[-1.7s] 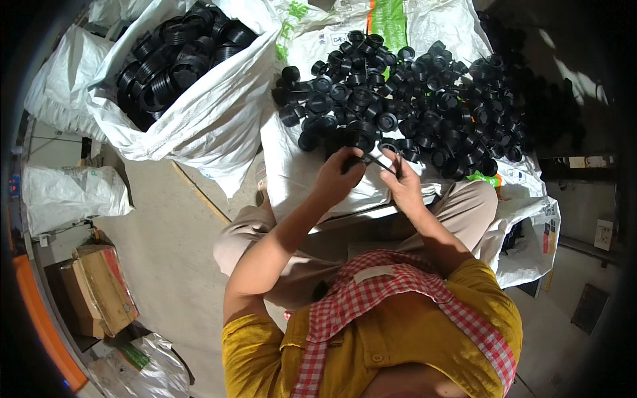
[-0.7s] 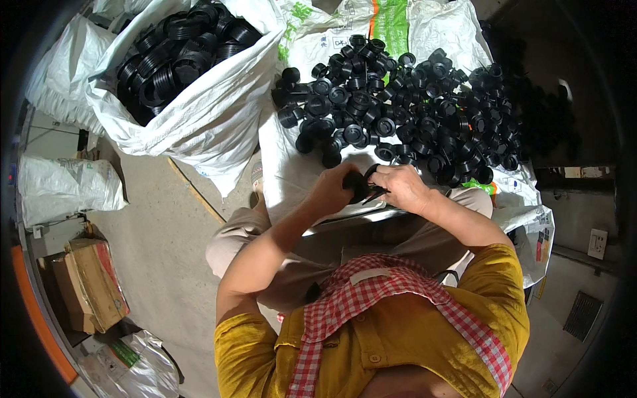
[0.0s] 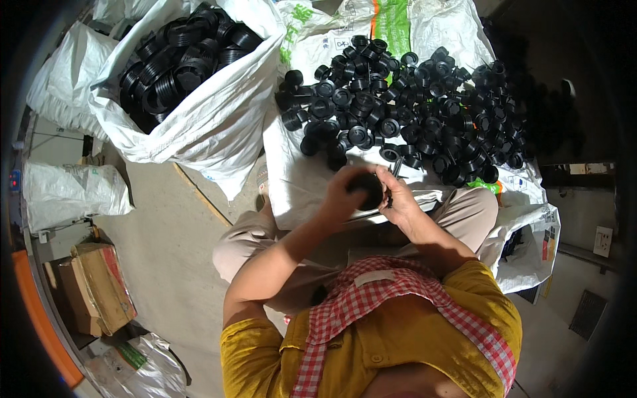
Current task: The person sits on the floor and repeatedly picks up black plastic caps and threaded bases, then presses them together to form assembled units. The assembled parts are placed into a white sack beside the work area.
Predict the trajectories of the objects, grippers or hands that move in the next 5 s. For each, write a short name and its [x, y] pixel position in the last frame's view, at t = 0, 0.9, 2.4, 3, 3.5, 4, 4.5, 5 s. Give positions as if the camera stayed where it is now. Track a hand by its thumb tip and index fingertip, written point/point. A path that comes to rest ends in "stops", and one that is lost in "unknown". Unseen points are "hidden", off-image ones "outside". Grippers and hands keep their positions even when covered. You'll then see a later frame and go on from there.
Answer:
black plastic threaded caps: [364, 190] [103, 75] hidden hidden hidden hidden hidden hidden
black plastic threaded caps: hidden hidden [351, 204] [341, 164] [346, 168] [135, 50] hidden hidden
black plastic threaded caps: hidden [337, 163] [337, 163] hidden hidden [341, 167] [348, 189] [380, 208]
left hand: [361, 189]/[370, 168] [114, 79]/[88, 48] [367, 192]/[355, 179] [340, 165]/[338, 146] [350, 187]/[361, 164] [142, 69]/[98, 51] [352, 195]/[353, 169] [364, 206]/[373, 194]
right hand: [378, 170]/[371, 171] [543, 224]/[545, 233] [368, 209]/[370, 202] [416, 200]/[410, 208] [376, 153]/[370, 138] [346, 153]/[346, 150] [377, 191]/[369, 174] [394, 213]/[388, 221]

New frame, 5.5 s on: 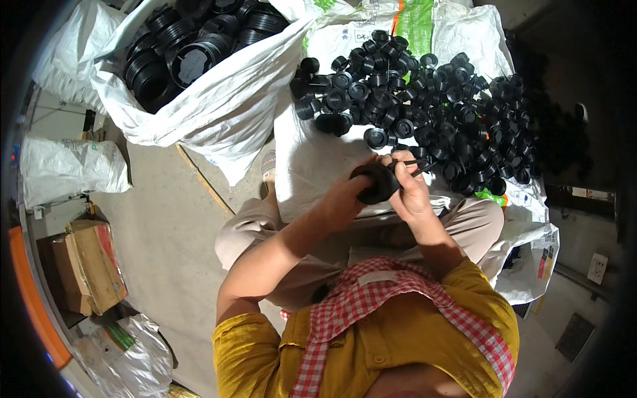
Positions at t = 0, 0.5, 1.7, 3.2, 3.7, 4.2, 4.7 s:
black plastic threaded caps: [374, 183] [360, 176] hidden hidden hidden hidden hidden
black plastic threaded caps: hidden hidden [362, 206] [368, 191] [112, 48] hidden hidden
black plastic threaded caps: hidden hidden hidden hidden [409, 143] [376, 165] [362, 196]
left hand: [368, 192]/[379, 166] [350, 190]/[364, 154] [367, 199]/[381, 182] [368, 197]/[373, 167] [118, 49]/[86, 26] [361, 162]/[347, 133] [365, 196]/[372, 188]
right hand: [403, 165]/[394, 157] [391, 144]/[387, 138] [387, 200]/[385, 187] [376, 157]/[379, 137] [408, 150]/[412, 143] [373, 184]/[379, 173] [391, 208]/[385, 191]

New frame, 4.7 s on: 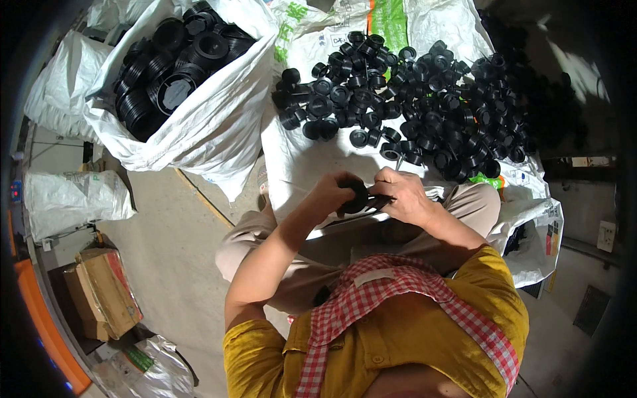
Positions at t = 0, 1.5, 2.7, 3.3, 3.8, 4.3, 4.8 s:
large white woven sack of black parts: [185, 98] [185, 98] [185, 98] [185, 98] [185, 98] [185, 98] [194, 87]
black plastic threaded caps: [351, 195] [125, 94] hidden hidden hidden hidden hidden
black plastic threaded caps: hidden [383, 136] [373, 177] [132, 70] hidden hidden hidden
left hand: [354, 195]/[361, 186] [123, 90]/[99, 77] [362, 214]/[373, 201] [128, 79]/[110, 52] [457, 220]/[464, 209] [141, 103]/[131, 92] [95, 103]/[115, 103]
right hand: [381, 203]/[372, 188] [386, 141]/[384, 133] [361, 183]/[360, 177] [525, 234]/[538, 227] [446, 150]/[443, 137] [341, 38]/[340, 36] outside

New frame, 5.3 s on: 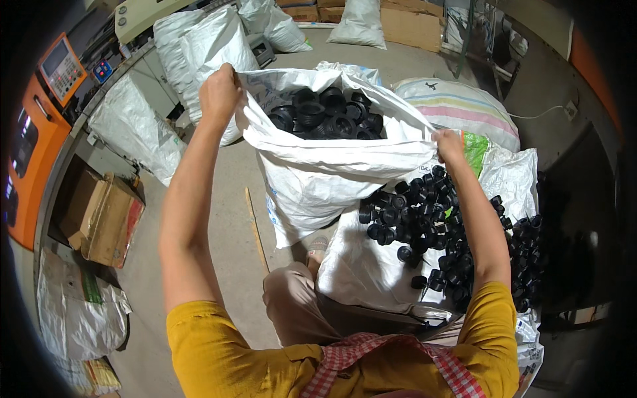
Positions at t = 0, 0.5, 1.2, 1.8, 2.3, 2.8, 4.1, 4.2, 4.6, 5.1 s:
large white woven sack of black parts: [323, 149] [320, 151] [318, 141] [309, 145] stops
black plastic threaded caps: hidden hidden hidden hidden hidden hidden [400, 276] [401, 290] [397, 276] [376, 284]
left hand: [238, 77]/[232, 76] [267, 87]/[254, 86] [260, 133]/[253, 129] [397, 277]/[405, 265] [389, 282]/[396, 269] [393, 282]/[402, 266] [405, 285]/[405, 279] [398, 296]/[400, 291] [403, 290]/[411, 272] [359, 297]/[382, 272]
right hand: [433, 135]/[432, 138] [384, 97]/[396, 97] [377, 193]/[377, 177] [411, 201]/[414, 196] [363, 196]/[369, 189] [431, 177]/[437, 177] [406, 292]/[415, 280] [404, 304]/[413, 294] [439, 321]/[431, 326] [423, 257]/[431, 245]

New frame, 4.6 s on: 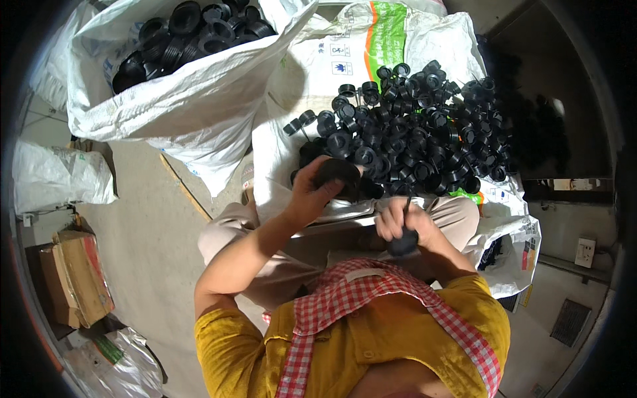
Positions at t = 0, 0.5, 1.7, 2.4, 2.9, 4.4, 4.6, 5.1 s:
black plastic threaded caps: [336, 177] [312, 197] hidden hidden hidden hidden hidden hidden
black plastic threaded caps: hidden hidden [318, 176] [132, 1] hidden hidden hidden hidden
black plastic threaded caps: hidden hidden hidden [338, 177] [335, 183] [317, 170] [94, 36] hidden
black plastic threaded caps: hidden hidden hidden hidden hidden hidden [378, 186] [343, 174]
left hand: [350, 193]/[353, 167] [299, 221]/[313, 181] [326, 179]/[330, 164] unknown
right hand: [411, 219]/[404, 227] [365, 143]/[371, 127] [399, 174]/[384, 184] [337, 173]/[349, 172] [350, 194]/[353, 186] [397, 173]/[397, 167] [378, 184]/[381, 178] [371, 192]/[376, 171]

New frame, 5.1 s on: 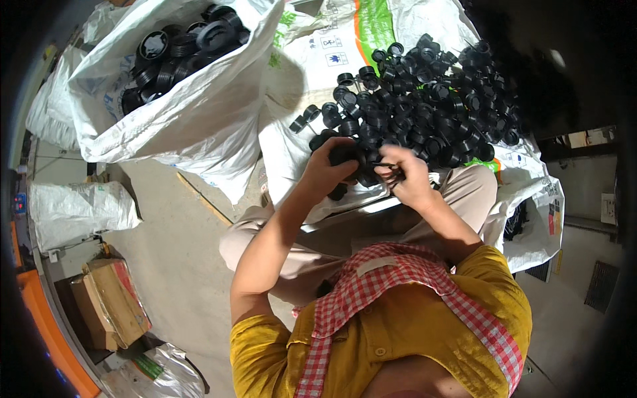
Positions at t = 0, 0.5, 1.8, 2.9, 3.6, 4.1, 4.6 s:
black plastic threaded caps: [350, 159] [377, 226] hidden hidden hidden hidden hidden
black plastic threaded caps: hidden hidden [343, 142] [353, 164] [86, 75] hidden hidden
black plastic threaded caps: hidden hidden hidden hidden [333, 192] [363, 190] [355, 205]
left hand: [353, 163]/[349, 143] [368, 223]/[379, 210] [339, 155]/[327, 126] [356, 174]/[351, 150] [118, 69]/[66, 56] [347, 169]/[347, 165] [352, 211]/[365, 195]
right hand: [382, 173]/[382, 151] [395, 228]/[396, 236] [377, 153]/[374, 145] [368, 135]/[371, 140] [338, 196]/[342, 186] [359, 192]/[361, 185] [382, 204]/[369, 195]

